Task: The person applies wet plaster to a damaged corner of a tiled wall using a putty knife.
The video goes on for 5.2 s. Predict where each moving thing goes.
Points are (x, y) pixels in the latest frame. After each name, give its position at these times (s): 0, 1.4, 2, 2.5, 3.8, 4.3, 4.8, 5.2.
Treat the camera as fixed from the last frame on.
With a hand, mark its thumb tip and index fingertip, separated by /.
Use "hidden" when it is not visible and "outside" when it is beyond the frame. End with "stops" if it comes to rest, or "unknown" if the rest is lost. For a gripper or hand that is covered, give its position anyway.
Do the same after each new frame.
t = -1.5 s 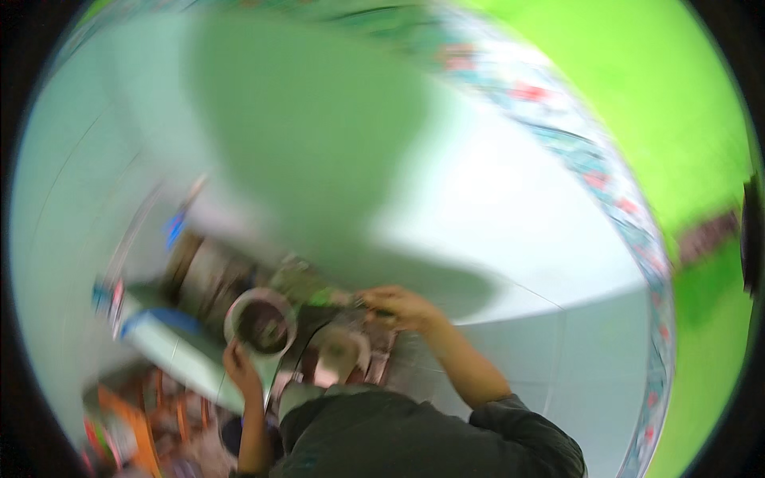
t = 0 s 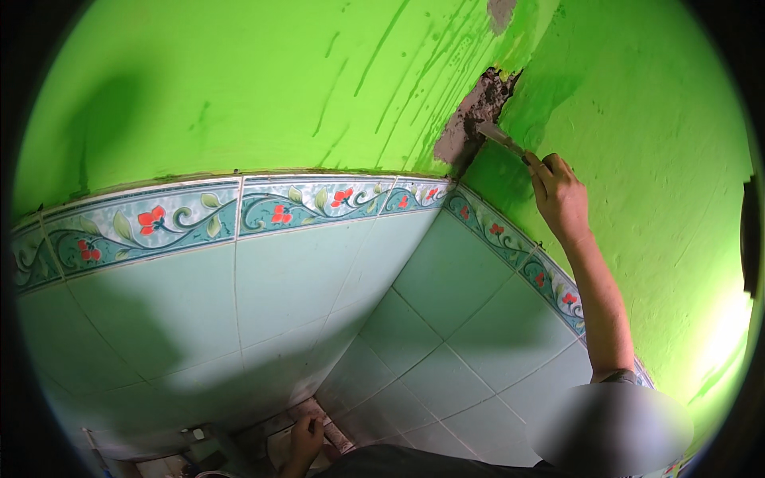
putty knife with black handle: (515, 148) (529, 140) (529, 157) (509, 162) (259, 449) outside outside outside
left hand: (320, 420)/(320, 418) (321, 417)/(321, 416) (329, 421)/(329, 419) (330, 423)/(330, 420) outside outside outside outside
right hand: (537, 172)/(531, 153) (553, 176)/(538, 148) (551, 190)/(537, 163) (531, 192)/(519, 167) (269, 443)/(261, 437) outside outside outside

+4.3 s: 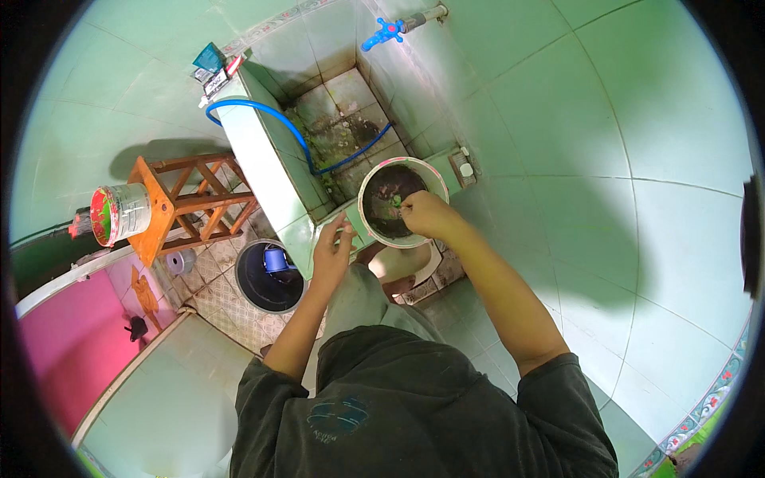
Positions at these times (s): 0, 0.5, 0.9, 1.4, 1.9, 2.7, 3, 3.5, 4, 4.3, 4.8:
putty knife with black handle: (400, 204) (403, 204) (404, 203) (481, 242) (633, 431) hidden hidden hidden hidden hidden hidden
left hand: (349, 228)/(345, 214) (365, 221)/(360, 208) (364, 224)/(359, 209) (351, 199)/(353, 190) (514, 292)/(516, 292) (501, 331)/(501, 328) (506, 336)/(507, 335) (495, 338)/(495, 336) (499, 340)/(498, 339) (495, 328)/(494, 327) (496, 329)/(496, 327)
right hand: (403, 209)/(406, 210) (382, 214)/(388, 212) (409, 215)/(409, 204) (494, 289)/(493, 262) (597, 452)/(623, 454) unknown

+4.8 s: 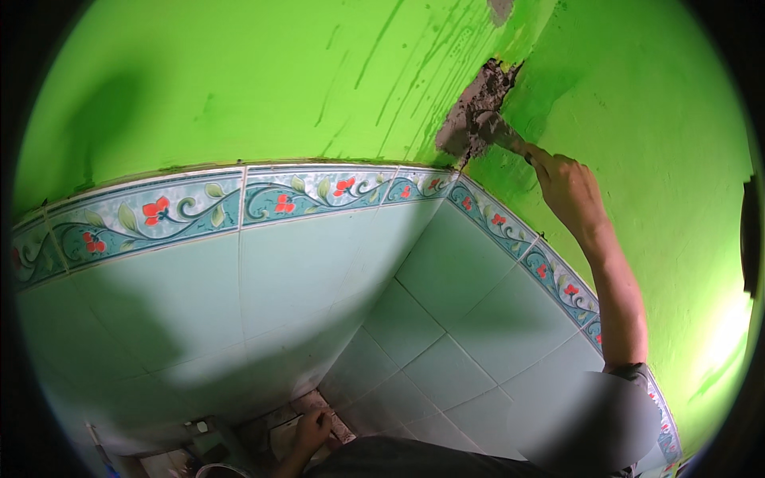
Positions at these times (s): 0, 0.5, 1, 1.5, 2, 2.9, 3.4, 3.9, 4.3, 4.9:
putty knife with black handle: (519, 145) (503, 170) (518, 160) (513, 171) (510, 166) (517, 155) (524, 170) (510, 171) (508, 152) (488, 148)
right hand: (544, 164)/(530, 144) (526, 197)/(511, 169) (542, 178)/(528, 160) (534, 191)/(521, 168) (538, 186)/(517, 162) (535, 172)/(527, 153) (549, 187)/(540, 167) (527, 187)/(521, 172) (528, 170)/(523, 151) (489, 194)/(501, 161)

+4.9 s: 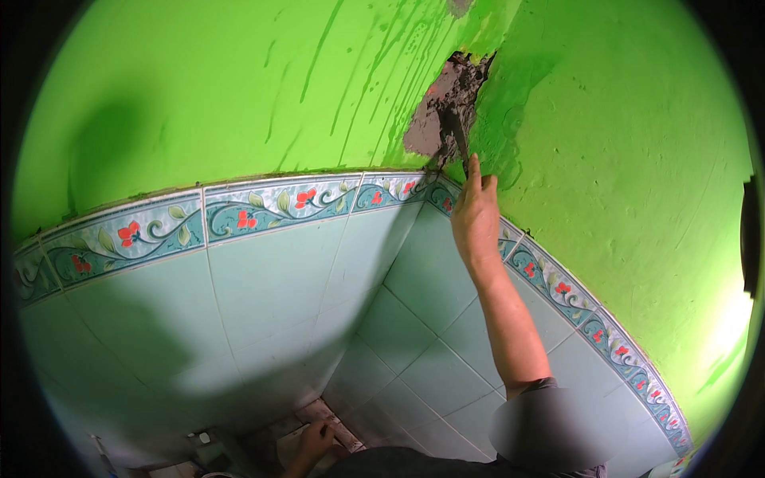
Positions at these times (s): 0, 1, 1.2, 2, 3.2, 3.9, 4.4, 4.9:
putty knife with black handle: (463, 146) (427, 185) (435, 192) (446, 176) (449, 182) (483, 176) (458, 190) (459, 191)
right hand: (468, 193)/(477, 158) (409, 227)/(428, 199) (414, 234)/(433, 206) (422, 212)/(446, 186) (435, 210)/(451, 187) (475, 218)/(489, 182) (454, 233)/(466, 196) (458, 235)/(469, 197)

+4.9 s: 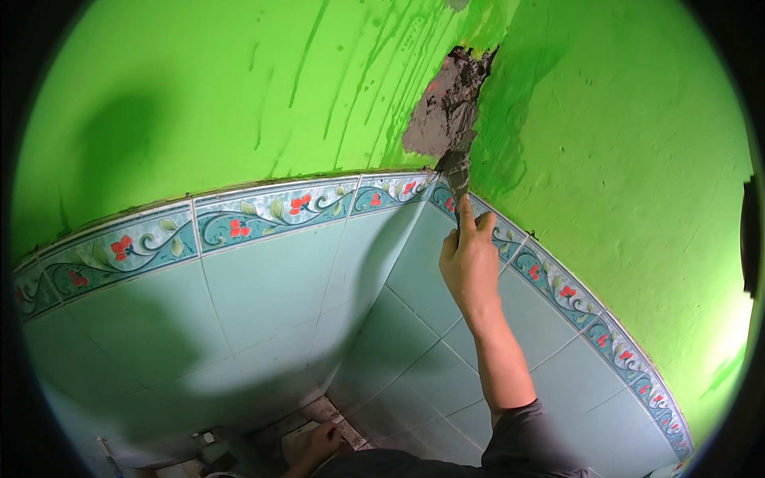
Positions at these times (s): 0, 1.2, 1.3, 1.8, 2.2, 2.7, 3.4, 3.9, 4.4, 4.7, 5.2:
putty knife with black handle: (460, 191) (454, 189) (453, 194) (460, 191) (471, 193) (460, 175) (491, 125) (435, 92) (429, 82) (423, 92) (453, 130)
left hand: (340, 431)/(338, 427) (339, 429)/(337, 426) (339, 429)/(337, 427) (339, 427)/(338, 423) (335, 430)/(333, 426) (323, 431)/(320, 428) (331, 426)/(328, 420) (323, 434)/(318, 430) (319, 434)/(317, 433) (329, 432)/(320, 428) (333, 431)/(317, 423)
right hand: (460, 236)/(471, 197) (451, 230)/(467, 193) (448, 237)/(465, 200) (455, 235)/(467, 202) (469, 232)/(487, 199) (453, 210)/(471, 185) (506, 151)/(504, 133) (420, 105)/(440, 103) (395, 101)/(428, 95) (381, 116)/(416, 104) (440, 164)/(457, 137)

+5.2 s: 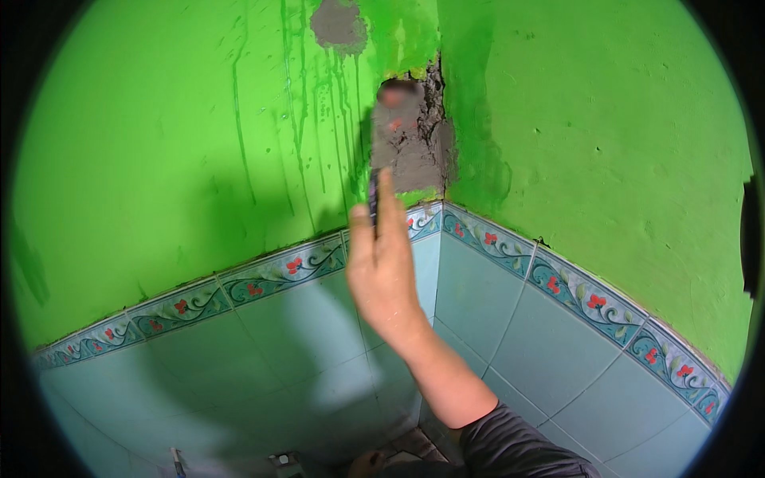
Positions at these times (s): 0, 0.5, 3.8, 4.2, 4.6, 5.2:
putty knife with black handle: (377, 173) (409, 160) (387, 197) (394, 205) (410, 216) (375, 207)
right hand: (363, 212)/(395, 174) (399, 194)/(418, 176) (391, 255)/(398, 214) (398, 262)/(405, 224) (413, 267)/(420, 234) (349, 258)/(378, 219)

